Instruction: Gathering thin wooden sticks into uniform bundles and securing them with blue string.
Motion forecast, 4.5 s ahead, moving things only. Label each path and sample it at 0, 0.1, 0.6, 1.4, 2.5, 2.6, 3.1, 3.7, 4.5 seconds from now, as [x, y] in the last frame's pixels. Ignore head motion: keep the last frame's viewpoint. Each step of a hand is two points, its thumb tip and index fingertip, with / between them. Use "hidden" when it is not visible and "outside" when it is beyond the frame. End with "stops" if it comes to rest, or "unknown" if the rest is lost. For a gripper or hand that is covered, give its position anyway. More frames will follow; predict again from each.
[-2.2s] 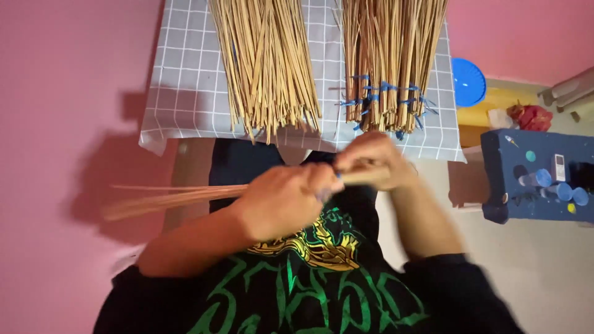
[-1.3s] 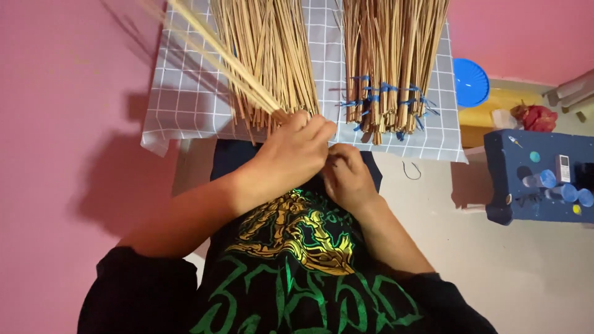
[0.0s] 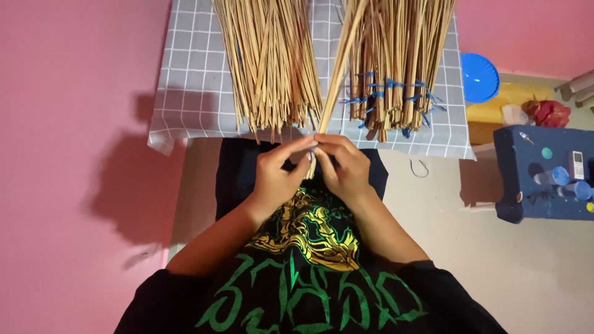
bundle of thin wooden sticks: [334, 85] [324, 83] [314, 93] [316, 98] [317, 102] [315, 102] [320, 104] stops
short blue string: [314, 148] [311, 138] [308, 135] [314, 136] [312, 141] [312, 141] [317, 143] [324, 138] hidden
left hand: [311, 155]/[315, 139] [313, 148]/[312, 129] [313, 142]/[312, 136] [310, 141]/[312, 138] [310, 143]/[315, 136] [310, 142]/[318, 133] [314, 145]/[317, 142] [304, 134]/[309, 140] [321, 143]/[324, 153]
right hand: [313, 148]/[313, 148] [313, 138]/[312, 138] [316, 144]/[315, 127] [313, 141]/[312, 131] [316, 140]/[315, 135] [316, 142]/[314, 137] [319, 144]/[317, 139] [346, 143]/[338, 140] [329, 151]/[315, 149]

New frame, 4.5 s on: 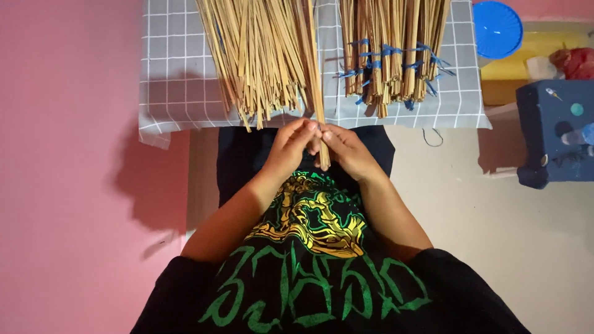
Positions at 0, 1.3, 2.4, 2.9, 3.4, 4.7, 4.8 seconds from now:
bundle of thin wooden sticks: [315, 82] [351, 7] hidden hidden hidden hidden hidden
bunch of thin wooden sticks: hidden hidden hidden [196, 26] [199, 50] [229, 67] [230, 67]
left hand: [314, 125]/[319, 135] [288, 140]/[287, 155] [228, 42]/[215, 63] [202, 56]/[205, 61] [205, 78]/[209, 70] [263, 110]/[270, 102] [263, 111]/[270, 102]
right hand: [324, 132]/[310, 132] [324, 77]/[329, 71] [388, 87]/[400, 66] [355, 109]/[364, 87] [303, 133]/[299, 114] [287, 135]/[283, 133] [286, 137]/[283, 133]

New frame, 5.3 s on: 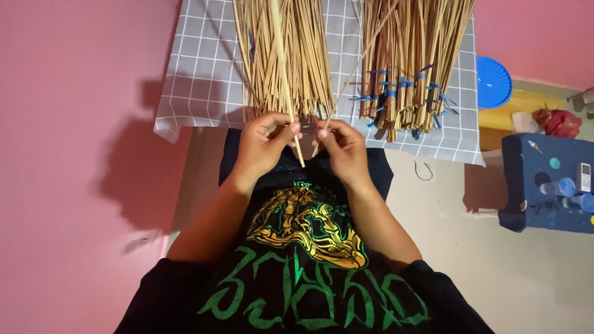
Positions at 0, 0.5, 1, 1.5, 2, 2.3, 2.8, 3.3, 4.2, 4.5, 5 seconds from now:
bunch of thin wooden sticks: [284, 74] [309, 69] [370, 36] [357, 36] [370, 38] [322, 61] [366, 38] [372, 39] [389, 42] [405, 54] [374, 46]
left hand: [298, 125]/[296, 119] [307, 128]/[302, 122] [235, 81]/[233, 93] [254, 77]/[250, 79] [232, 66]/[235, 68] [284, 95]/[286, 98] [278, 85]/[274, 82] [252, 88]/[252, 84] [315, 117]/[318, 104] [307, 114]/[314, 110] [255, 65]/[247, 71]
right hand: [319, 132]/[318, 126] [300, 145]/[296, 136] [343, 94]/[344, 90] [343, 96]/[343, 92] [346, 93]/[347, 89] [298, 130]/[295, 119] [329, 102]/[324, 99] [342, 92]/[340, 90] [323, 111]/[318, 94] [342, 97]/[335, 92] [334, 83]/[345, 108]

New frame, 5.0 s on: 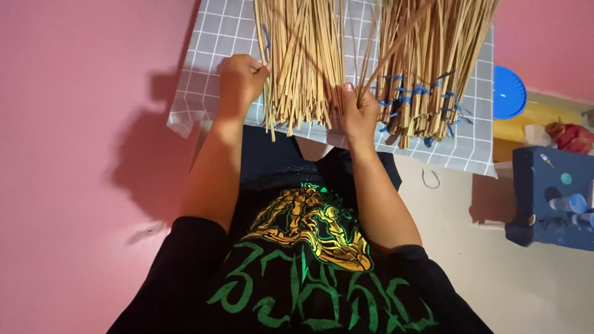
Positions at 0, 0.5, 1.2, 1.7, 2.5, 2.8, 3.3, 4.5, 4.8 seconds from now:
bunch of thin wooden sticks: [390, 51] [402, 55] [291, 48] [343, 41] [370, 54] [416, 41] [391, 43] [446, 61] [438, 32]
left hand: [269, 65]/[261, 70] [246, 67]/[251, 81] [260, 56]/[263, 59] [257, 47]/[258, 49] [337, 112]/[338, 108] [290, 90]/[293, 77] [270, 90]/[266, 86] [320, 124]/[327, 120] [253, 96]/[245, 111]
right hand: [348, 86]/[357, 112] [355, 84]/[353, 99] [301, 71]/[298, 68] [331, 64]/[334, 65] [317, 123]/[322, 139] [345, 95]/[337, 82] [352, 76]/[342, 97] [336, 78]/[318, 93] [371, 62]/[354, 70]

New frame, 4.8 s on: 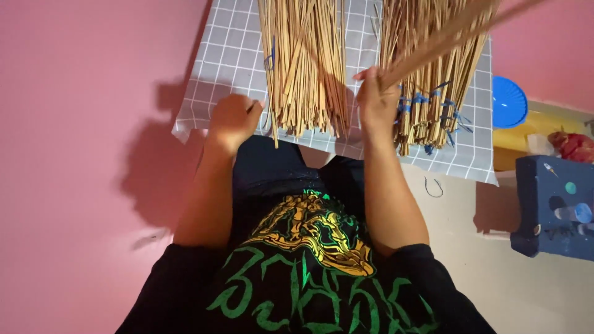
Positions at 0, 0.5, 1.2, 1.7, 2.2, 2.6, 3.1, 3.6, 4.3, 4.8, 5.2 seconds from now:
bunch of thin wooden sticks: [436, 42] [393, 54] [371, 58] [400, 47] [391, 51] [393, 49] [412, 46] [359, 46] [389, 47] [378, 47] [419, 43]
left hand: [258, 103]/[250, 118] [266, 127]/[270, 137] [312, 136]/[314, 136] [265, 87]/[261, 96] [265, 81]/[258, 81] [243, 74]/[239, 75] [274, 83]/[276, 91] [304, 92]/[304, 99] [304, 92]/[312, 99] [307, 101]/[319, 99] [298, 96]/[311, 101]
right hand: [371, 71]/[355, 78] [350, 88]/[339, 105] [312, 100]/[311, 106] [349, 86]/[343, 94] [349, 88]/[342, 106] [346, 91]/[341, 106] [345, 92]/[346, 87] [325, 80]/[317, 88] [343, 74]/[328, 78] [323, 85]/[321, 86] [355, 74]/[356, 73]

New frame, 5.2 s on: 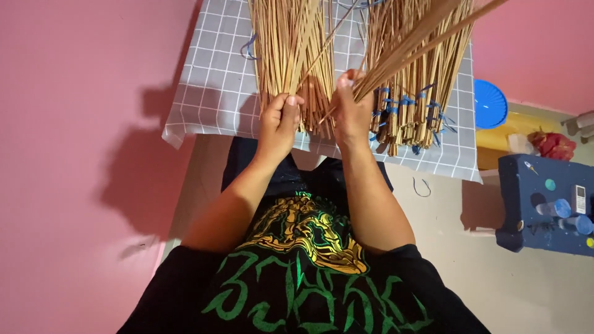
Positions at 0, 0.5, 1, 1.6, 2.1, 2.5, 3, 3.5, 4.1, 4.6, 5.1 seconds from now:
bunch of thin wooden sticks: [404, 48] [440, 53] [401, 45] [360, 59] [372, 74] [323, 52] [230, 48] [224, 55] [211, 54] [262, 46] [297, 45]
left hand: [289, 100]/[302, 104] [299, 104]/[310, 99] [249, 66]/[257, 58] [259, 68]/[262, 58] [331, 123]/[333, 129] [337, 92]/[333, 117] [280, 64]/[289, 99] [282, 73]/[298, 107] [284, 96]/[289, 134] [308, 103]/[311, 126] [317, 122]/[325, 136]
right hand: [344, 77]/[345, 77] [340, 78]/[328, 90] [358, 79]/[353, 80] [332, 98]/[331, 114] [313, 129]/[309, 135] [296, 150]/[297, 122] [318, 134]/[316, 118] [324, 128]/[331, 105] [304, 150]/[303, 155] [311, 148]/[307, 161] [318, 152]/[313, 164]

